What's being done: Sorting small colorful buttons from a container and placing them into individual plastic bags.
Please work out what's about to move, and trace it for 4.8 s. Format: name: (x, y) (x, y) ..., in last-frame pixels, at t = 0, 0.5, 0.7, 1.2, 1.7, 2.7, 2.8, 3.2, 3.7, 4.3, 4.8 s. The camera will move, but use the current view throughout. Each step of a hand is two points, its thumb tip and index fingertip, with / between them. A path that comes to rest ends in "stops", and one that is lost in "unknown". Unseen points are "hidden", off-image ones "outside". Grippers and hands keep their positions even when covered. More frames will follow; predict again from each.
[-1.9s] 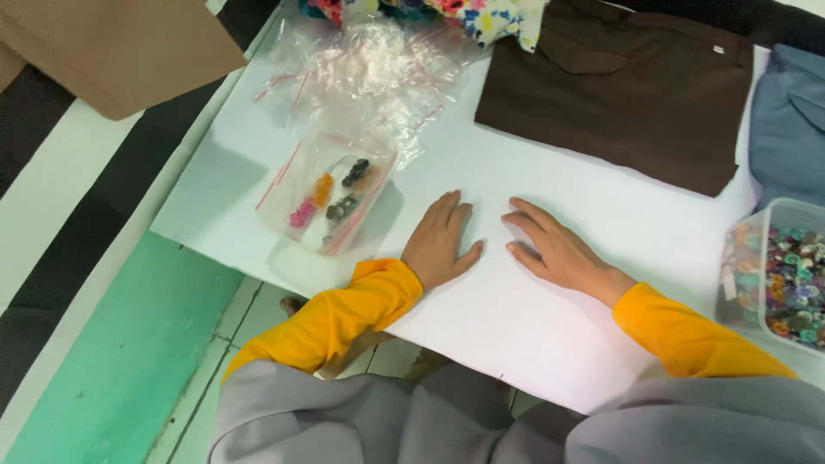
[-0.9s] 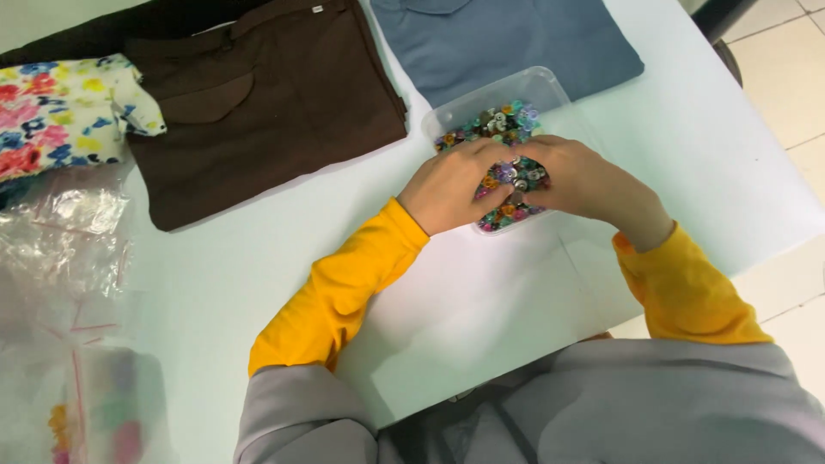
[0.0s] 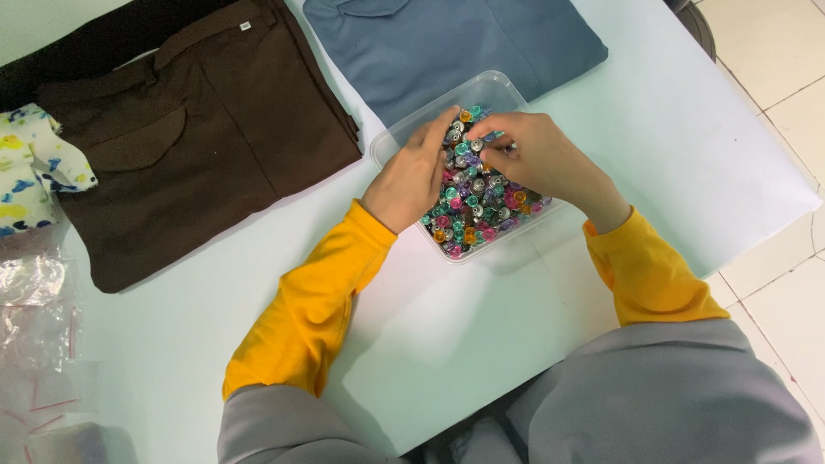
translucent purple button: hidden hidden hidden hidden hidden (303, 225) (301, 240) (294, 242) stops
translucent purple button: hidden hidden hidden hidden hidden (323, 278) (308, 269) (323, 228) (334, 228) (328, 228) (326, 229)
left hand: (442, 151)/(457, 102) (453, 188)/(454, 160) (455, 186)/(455, 172) (446, 175)/(453, 151) (441, 162)/(450, 144) (302, 233)/(303, 217) (300, 246)/(300, 236) (291, 251)/(288, 241) (294, 257)/(290, 246) (293, 260)/(289, 244) (307, 262)/(302, 245)
right hand: (487, 154)/(473, 132) (472, 173)/(471, 158) (477, 163)/(474, 162) (477, 152)/(465, 138) (468, 176)/(467, 166) (303, 292)/(293, 280) (294, 280)/(284, 270) (306, 242)/(295, 234) (320, 246)/(307, 237) (307, 247)/(303, 231) (327, 281)/(315, 244)

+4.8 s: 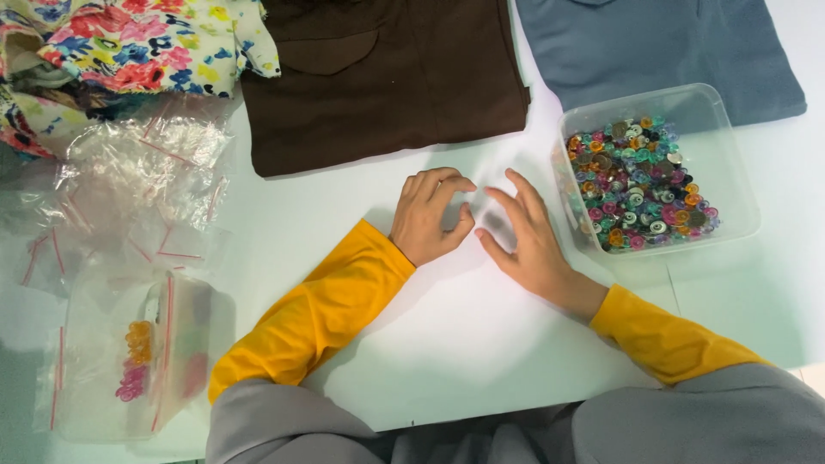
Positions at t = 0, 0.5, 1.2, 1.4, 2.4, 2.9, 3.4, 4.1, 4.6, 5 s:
translucent purple button: hidden hidden hidden hidden hidden hidden hidden (639, 170) (434, 209) (386, 213)
translucent purple button: hidden hidden hidden hidden hidden hidden hidden (649, 165) (560, 177) (497, 185)
left hand: (463, 206)/(472, 188) (605, 175)/(625, 168) (606, 178)/(594, 182) (617, 179)/(603, 181) (611, 180)/(624, 166) (614, 189)/(623, 182) (603, 185)/(614, 183) (647, 175)/(643, 166) (441, 212)/(438, 207) (392, 218)/(390, 209)
right hand: (479, 230)/(488, 191) (618, 208)/(622, 187) (635, 193)/(628, 174) (653, 185)/(649, 163) (677, 179)/(659, 153) (669, 180)/(659, 158) (650, 198)/(645, 180) (667, 163)/(661, 160) (485, 217)/(489, 215) (415, 211)/(418, 211)

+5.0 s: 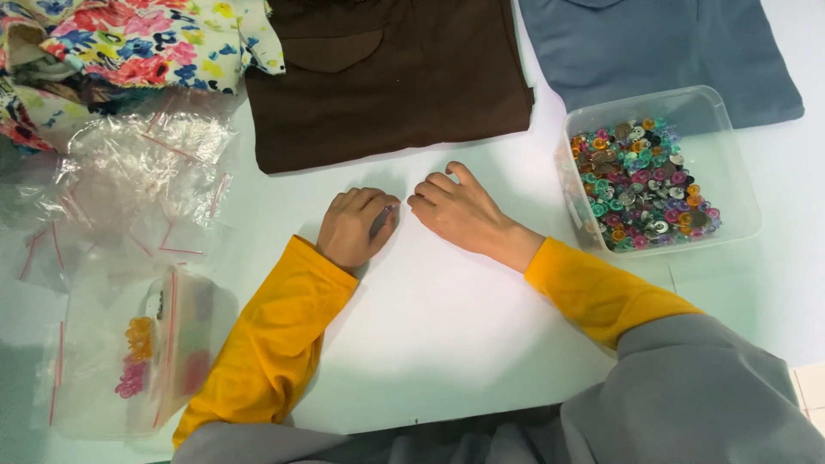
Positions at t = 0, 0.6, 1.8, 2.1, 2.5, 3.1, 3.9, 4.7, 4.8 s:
translucent purple button: (498, 182) (414, 193) (404, 197) stops
left hand: (393, 214)/(392, 206) (382, 209)/(384, 197) (371, 197)/(375, 194) (365, 195)/(370, 186) (431, 167)/(434, 155) (593, 169)/(601, 155) (613, 179)/(619, 176) (618, 188)/(618, 182) (620, 177)/(621, 171)
right hand: (417, 207)/(419, 207) (404, 197)/(410, 178) (404, 201)/(408, 192) (406, 203)/(404, 181) (487, 173)/(492, 144) (608, 226)/(625, 157) (650, 173)/(645, 152) (675, 169)/(661, 154) (684, 166)/(669, 153)

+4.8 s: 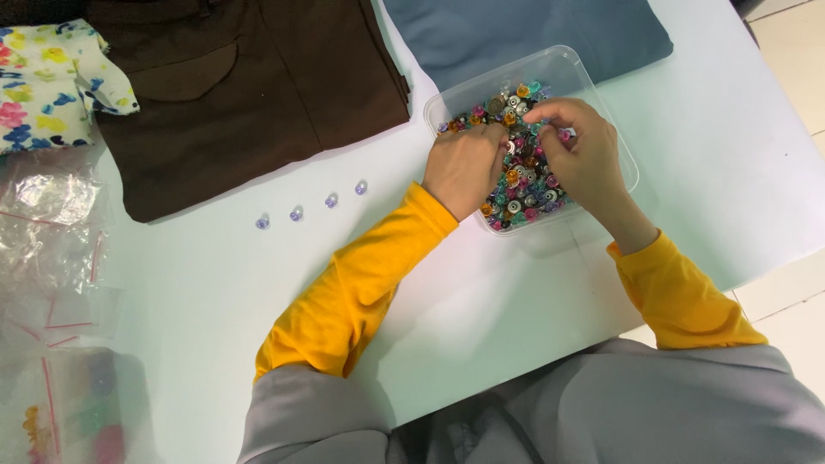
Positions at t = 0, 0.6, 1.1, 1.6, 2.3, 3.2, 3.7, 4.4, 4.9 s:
left hand: (500, 150)/(500, 143) (495, 207)/(501, 188) (490, 190)/(500, 190) (499, 182)/(501, 152) (504, 192)/(493, 191) (494, 140)/(501, 132) (496, 142)/(499, 138) (495, 144)/(503, 128) (495, 145)/(501, 130)
right hand: (549, 130)/(530, 120) (524, 154)/(517, 126) (523, 165)/(517, 127) (532, 140)/(520, 122) (523, 171)/(510, 140) (545, 135)/(529, 117) (525, 144)/(522, 136) (523, 140)/(516, 133) (541, 149)/(529, 134)

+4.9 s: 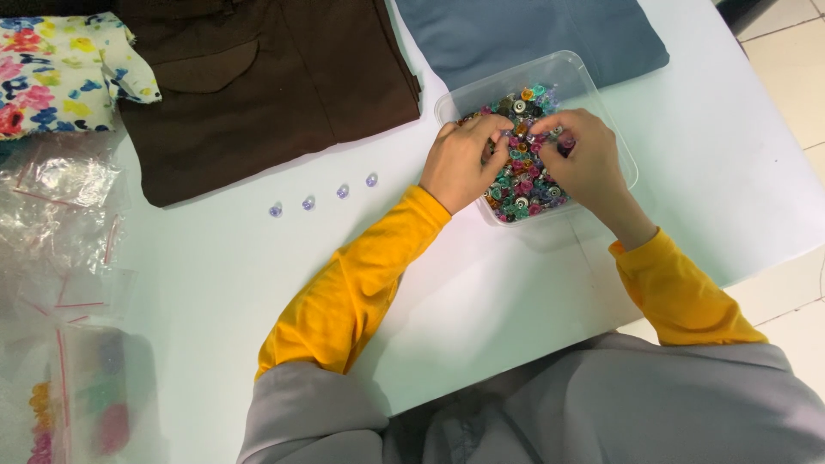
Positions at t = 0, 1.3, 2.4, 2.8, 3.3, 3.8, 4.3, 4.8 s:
translucent purple button: hidden (386, 232) (341, 200) (345, 198) stops
translucent purple button: hidden (390, 217) (388, 184) (386, 183) (389, 183) (388, 183) stops
left hand: (504, 141)/(510, 127) (391, 237)/(389, 229) (342, 206)/(336, 184) (345, 207)/(339, 185) (350, 205)/(342, 183) (352, 209)/(341, 183) (346, 213)/(340, 183) (466, 182)/(471, 151)
right hand: (547, 147)/(535, 132) (401, 226)/(386, 215) (371, 188)/(370, 169) (364, 187)/(363, 172) (368, 185)/(367, 172) (367, 188)/(367, 172) (372, 210)/(368, 178) (490, 131)/(493, 116)

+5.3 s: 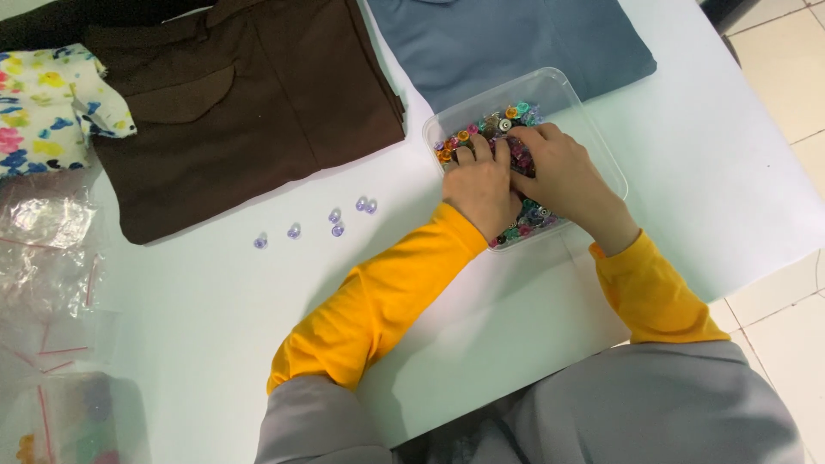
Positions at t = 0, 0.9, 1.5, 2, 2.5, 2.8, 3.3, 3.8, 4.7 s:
translucent purple button: hidden hidden (526, 134) (515, 147) (507, 147) (450, 181) hidden hidden (261, 245)
translucent purple button: hidden hidden hidden hidden (522, 129) (465, 160) (307, 261) (295, 241) (294, 231)
left hand: (501, 188)/(497, 138) (495, 176)/(489, 168) (501, 167)/(497, 123) (516, 155)/(516, 143) (510, 152)/(514, 139) (445, 179)/(445, 172) (269, 257)/(271, 246) (254, 259)/(236, 231) (267, 253)/(259, 241)
right hand: (507, 173)/(512, 134) (514, 170)/(509, 147) (530, 138)/(516, 125) (526, 143)/(520, 133) (522, 132)/(517, 120) (469, 165)/(460, 141) (313, 261)/(303, 257) (296, 243)/(285, 234) (291, 235)/(296, 226)

